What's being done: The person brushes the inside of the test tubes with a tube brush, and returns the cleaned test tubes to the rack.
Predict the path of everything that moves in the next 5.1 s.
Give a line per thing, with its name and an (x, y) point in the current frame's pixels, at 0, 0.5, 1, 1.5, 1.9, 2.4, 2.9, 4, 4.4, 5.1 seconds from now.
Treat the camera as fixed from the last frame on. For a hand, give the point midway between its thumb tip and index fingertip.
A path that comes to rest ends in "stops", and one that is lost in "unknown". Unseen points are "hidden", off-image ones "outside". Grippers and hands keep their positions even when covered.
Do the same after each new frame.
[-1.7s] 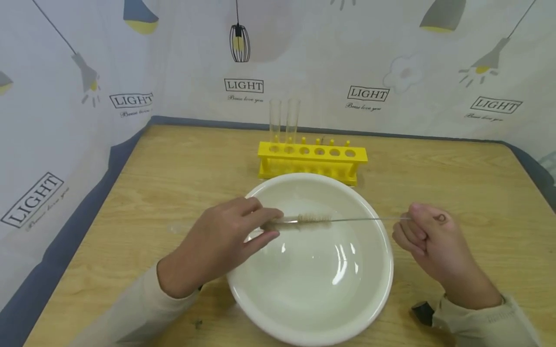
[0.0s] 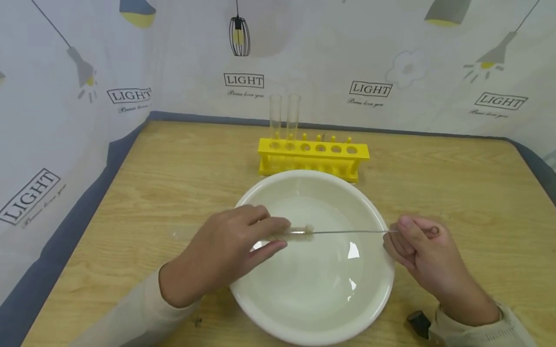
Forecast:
clear glass test tube: (238, 233) (239, 234) (241, 235) (239, 232) (232, 229) (237, 232) (243, 244) (259, 259) (268, 255) (274, 261)
wire-handled tube brush: (335, 231) (330, 234) (328, 238) (323, 231) (320, 226) (314, 234) (298, 250) (301, 257) (302, 259) (304, 266)
left hand: (288, 235) (289, 237) (289, 239) (286, 233) (283, 227) (287, 235) (295, 248) (308, 263) (305, 254) (312, 263)
right hand: (406, 229) (400, 236) (396, 240) (408, 232) (401, 233) (388, 239) (373, 260) unknown

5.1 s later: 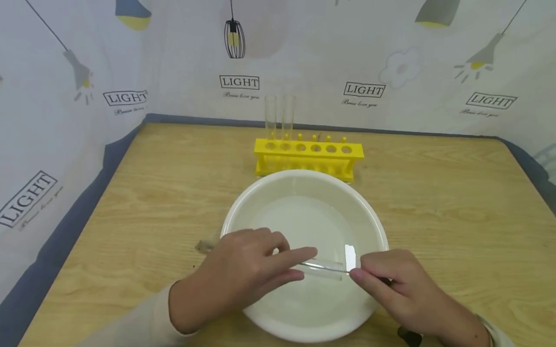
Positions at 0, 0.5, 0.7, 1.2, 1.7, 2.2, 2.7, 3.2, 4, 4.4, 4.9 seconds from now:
clear glass test tube: (269, 258) (271, 255) (271, 254) (265, 249) (261, 243) (257, 238) (255, 238) (250, 230) (241, 222) (236, 218) (232, 214)
wire-handled tube brush: (299, 263) (304, 260) (304, 260) (315, 255) (325, 249) (335, 245) (346, 239) (351, 232) (359, 224) (365, 220) (367, 217)
left hand: (306, 260) (303, 259) (301, 258) (296, 251) (293, 245) (288, 241) (286, 237) (281, 230) (269, 222) (265, 218) (261, 214)
right hand: (361, 278) (365, 276) (368, 274) (378, 267) (382, 262) (387, 253) (411, 240) (419, 233) (432, 227) (436, 224) (437, 223)

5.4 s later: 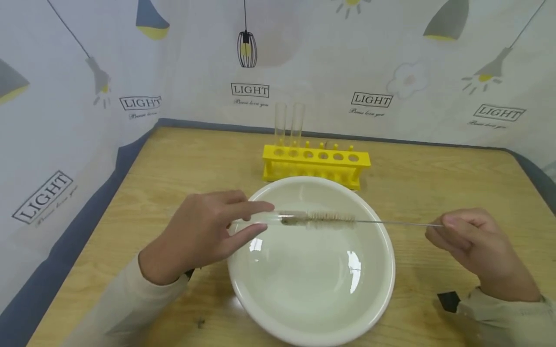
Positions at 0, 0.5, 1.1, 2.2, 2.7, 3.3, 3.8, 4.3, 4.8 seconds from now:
clear glass test tube: (240, 217) (238, 216) (240, 220) (264, 248) (272, 261) (275, 260) (268, 250) (258, 243) (253, 237)
wire-handled tube brush: (379, 222) (382, 220) (359, 230) (317, 261) (304, 271) (309, 270) (326, 260) (339, 250) (349, 242)
left hand: (270, 217) (268, 215) (273, 221) (300, 255) (307, 269) (307, 265) (299, 255) (294, 247) (289, 239)
right hand: (449, 229) (452, 226) (426, 241) (376, 277) (363, 287) (378, 289) (386, 275) (393, 260) (417, 250)

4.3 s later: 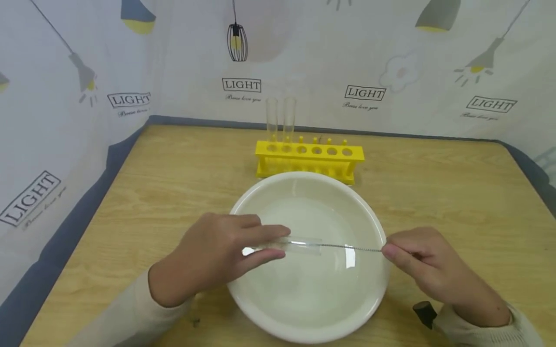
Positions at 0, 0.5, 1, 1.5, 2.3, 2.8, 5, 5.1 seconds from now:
clear glass test tube: (250, 241) (245, 235) (233, 225) (224, 219) (216, 214) (214, 216) (266, 264) (267, 264)
wire-handled tube brush: (332, 246) (341, 238) (342, 229) (351, 226) (361, 220) (356, 221) (297, 272) (297, 272)
left hand: (286, 244) (281, 236) (270, 228) (259, 220) (252, 214) (253, 217) (301, 269) (301, 270)
right hand: (384, 255) (408, 244) (413, 236) (418, 232) (428, 227) (416, 229) (349, 289) (348, 290)

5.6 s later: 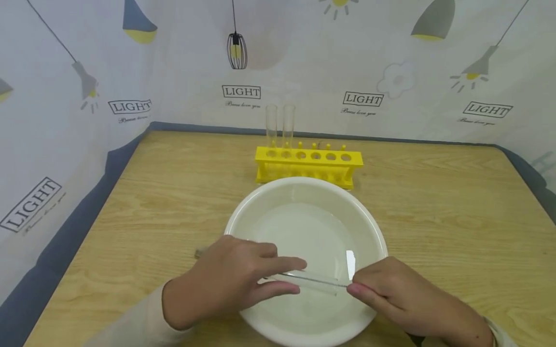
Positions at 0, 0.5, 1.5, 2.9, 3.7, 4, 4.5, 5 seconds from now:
clear glass test tube: (267, 270) (257, 258) (237, 246) (204, 236) (189, 205) (229, 193) (287, 155) (309, 129)
wire-handled tube brush: (300, 278) (309, 266) (334, 252) (350, 247) (353, 235) (352, 234) (349, 238) (345, 239)
left hand: (299, 275) (290, 261) (276, 246) (240, 239) (222, 200) (254, 185) (297, 161) (316, 130)
right hand: (349, 291) (360, 281) (385, 261) (416, 254) (414, 245) (408, 245) (403, 246) (387, 248)

